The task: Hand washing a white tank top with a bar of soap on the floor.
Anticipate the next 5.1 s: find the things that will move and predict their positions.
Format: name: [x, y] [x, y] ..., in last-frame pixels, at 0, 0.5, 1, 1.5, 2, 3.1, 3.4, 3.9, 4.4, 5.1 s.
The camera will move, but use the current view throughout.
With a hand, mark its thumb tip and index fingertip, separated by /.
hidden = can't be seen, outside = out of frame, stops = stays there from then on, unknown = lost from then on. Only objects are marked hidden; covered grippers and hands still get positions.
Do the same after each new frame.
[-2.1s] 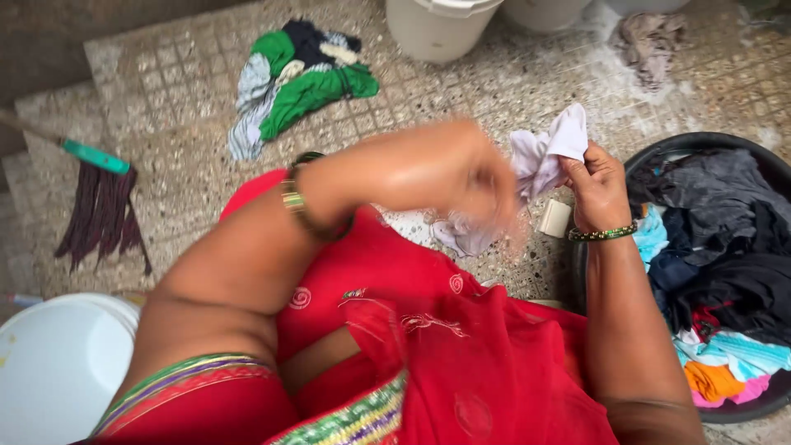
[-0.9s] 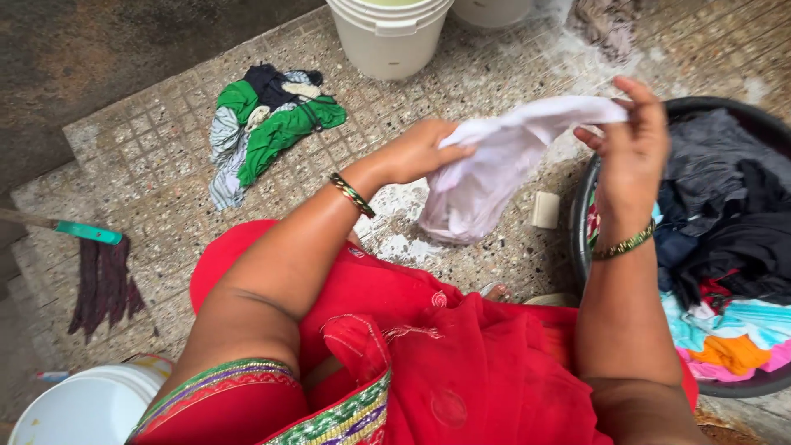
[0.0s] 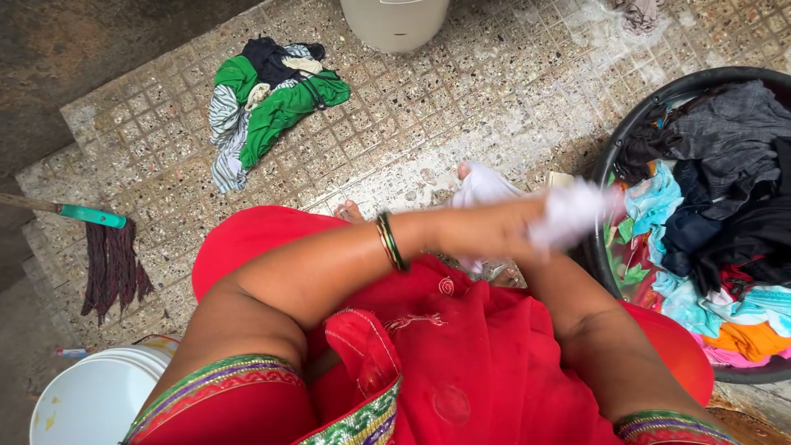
white tank top: [531, 208] [444, 154] [512, 158] [520, 181] [478, 162] [478, 122] [476, 118] [475, 130] [461, 109] [446, 140]
left hand: [537, 249]/[546, 228] [389, 102]/[367, 100] [460, 180]/[465, 160] [515, 178]/[531, 152] [504, 98]/[503, 107] [343, 34]/[329, 30] [363, 39]/[356, 29] [318, 48]/[334, 19] [316, 17]/[329, 17] [292, 43]/[298, 34]
right hand: [515, 223]/[529, 204] [502, 166]/[504, 159] [575, 150]/[576, 113] [564, 178]/[569, 139] [556, 142]/[554, 123] [705, 120]/[701, 114] [640, 138]/[648, 96] [691, 138]/[690, 121] [649, 123]/[665, 114] [597, 163]/[607, 154]

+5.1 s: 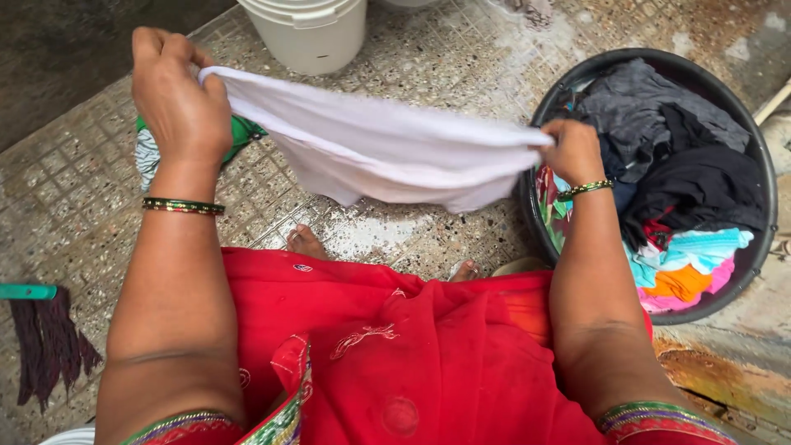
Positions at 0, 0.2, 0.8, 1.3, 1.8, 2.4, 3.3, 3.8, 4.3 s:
white tank top: [383, 148] [409, 138] [416, 113] [393, 122] [393, 138] [411, 131] [402, 165] [397, 144] [408, 128]
left hand: [205, 78]/[209, 69] [265, 107]/[276, 101] [304, 100]/[292, 37] [202, 56]/[199, 40] [183, 56]/[180, 53] [249, 95]/[259, 87] [277, 104]/[270, 105] [201, 75]/[205, 59] [188, 58]/[190, 49]
right hand: [532, 147]/[539, 137] [553, 111]/[551, 96] [539, 149]/[550, 108] [589, 120]/[607, 86] [590, 122]/[592, 112] [635, 116]/[644, 127] [550, 138]/[547, 132] [601, 135]/[598, 116] [637, 123]/[644, 113]

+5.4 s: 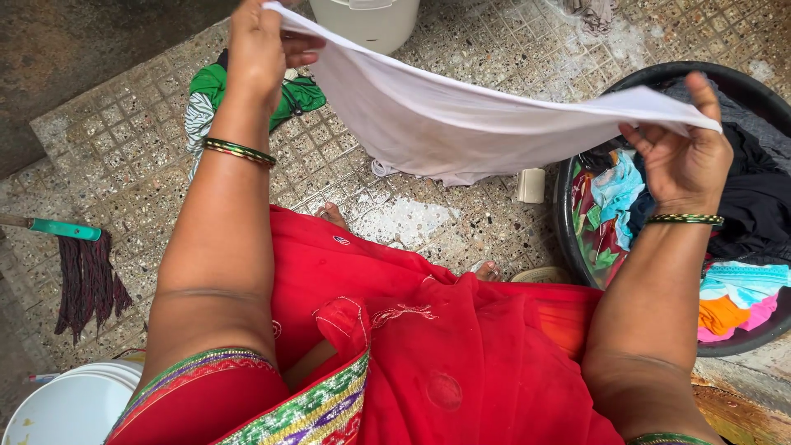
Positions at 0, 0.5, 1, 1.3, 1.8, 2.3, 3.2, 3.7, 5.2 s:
white tank top: [451, 121] [537, 61] [484, 134] [484, 225] [474, 128] [477, 125] [474, 133] [467, 126] [485, 84]
cream bar of soap: [531, 185] [531, 185] [531, 185] [531, 185] [531, 185] [531, 185] [531, 185] hidden [531, 133]
left hand: outside/[281, 2] outside/[242, 3] outside [286, 40]/[305, 35] [383, 115]/[373, 91] [400, 160]/[399, 141] [405, 161]/[405, 147] [456, 153]/[460, 137] [463, 136]/[470, 139]
right hand: [696, 108]/[694, 85] [768, 97]/[757, 71] [766, 133]/[748, 115] [737, 116]/[729, 106] [580, 206]/[585, 181] [579, 178]/[574, 194] [578, 217]/[573, 212] [496, 149]/[491, 154] [518, 117]/[524, 107]

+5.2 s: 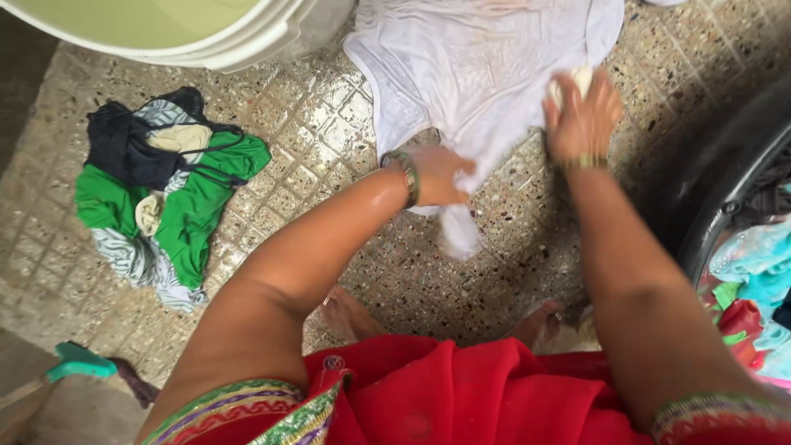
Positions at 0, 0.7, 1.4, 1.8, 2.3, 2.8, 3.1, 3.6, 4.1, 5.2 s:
white tank top: [476, 74] [449, 84] [507, 35] [478, 100] [455, 119] [465, 126] [471, 118] [460, 119] [482, 116] [489, 111]
cream bar of soap: [572, 87] [547, 33] [504, 106] [556, 98] [508, 58] [570, 84] [445, 209] [497, 99] [437, 101] [402, 109]
left hand: [469, 220]/[479, 201] [428, 263]/[437, 253] [485, 195]/[480, 171] [414, 298]/[415, 289] [429, 346]/[406, 319] [427, 349]/[401, 323] [425, 351]/[398, 324] [428, 352]/[402, 327] [429, 347]/[403, 323] [430, 343]/[407, 320]
right hand: [549, 98]/[556, 76] [516, 44]/[544, 27] [485, 122]/[495, 96] [540, 93]/[561, 78] [479, 66]/[505, 40] [536, 94]/[577, 81] [443, 226]/[435, 196] [488, 101]/[507, 104] [414, 118]/[422, 91] [399, 131]/[412, 74]

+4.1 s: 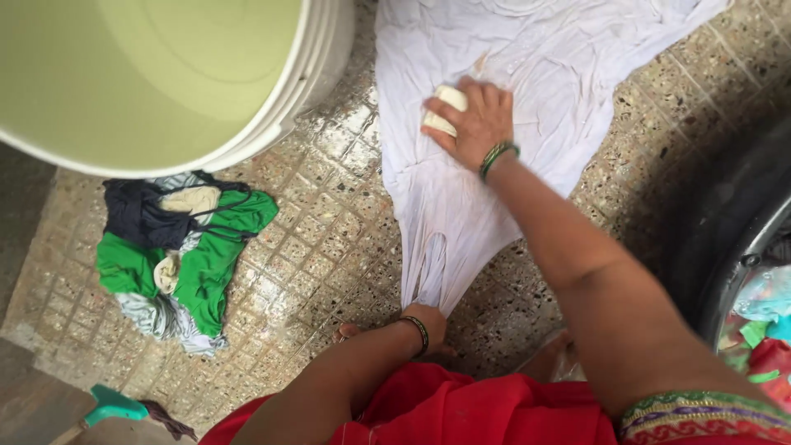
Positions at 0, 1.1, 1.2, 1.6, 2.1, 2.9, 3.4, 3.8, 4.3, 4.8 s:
white tank top: [494, 117] [502, 112] [503, 102] [491, 115] [482, 109] [475, 103] [483, 111] [462, 141] [464, 158] [464, 160]
cream bar of soap: [445, 111] [410, 120] [426, 48] [439, 235] [432, 273] [525, 131] [583, 143] [559, 114] [607, 44] [618, 80]
left hand: [454, 357]/[428, 332] [456, 353]/[431, 330] [452, 348]/[428, 324] [454, 354]/[432, 331] [444, 344]/[425, 321] [444, 340]/[420, 322] [449, 307]/[456, 257] [427, 314]/[419, 304] [433, 334]/[410, 315] [430, 334]/[407, 318]
right hand: [422, 134]/[429, 105] [408, 146]/[417, 86] [405, 74]/[410, 37] [445, 251]/[423, 239] [418, 260]/[440, 222] [518, 144]/[544, 124] [559, 145]/[595, 126] [543, 125]/[563, 94] [576, 43]/[597, 26] [589, 80]/[609, 74]

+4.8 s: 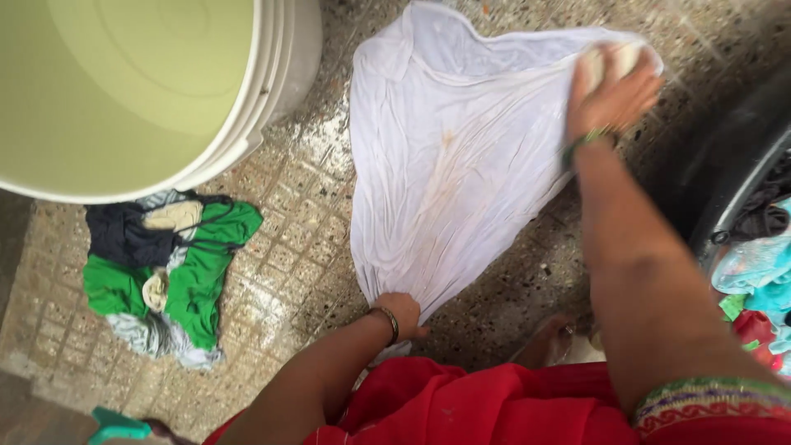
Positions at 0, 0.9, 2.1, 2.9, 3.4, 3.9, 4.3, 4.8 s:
white tank top: [455, 155] [471, 151] [475, 134] [487, 133] [475, 134] [477, 130] [476, 135] [490, 128]
cream bar of soap: [611, 62] [395, 226] [415, 214] [422, 162] [424, 261] [437, 196] outside [396, 82]
left hand: [427, 335]/[404, 320] [429, 338]/[407, 321] [429, 326]/[409, 311] [434, 328]/[412, 311] [429, 324]/[408, 307] [432, 328]/[410, 309] [433, 327]/[413, 313] [436, 321]/[417, 305]
right hand: [580, 64]/[601, 56] [390, 251]/[380, 225] [406, 225]/[424, 187] [413, 179]/[422, 147] [410, 254]/[432, 229] [424, 210]/[447, 175] outside [387, 111]/[392, 82]

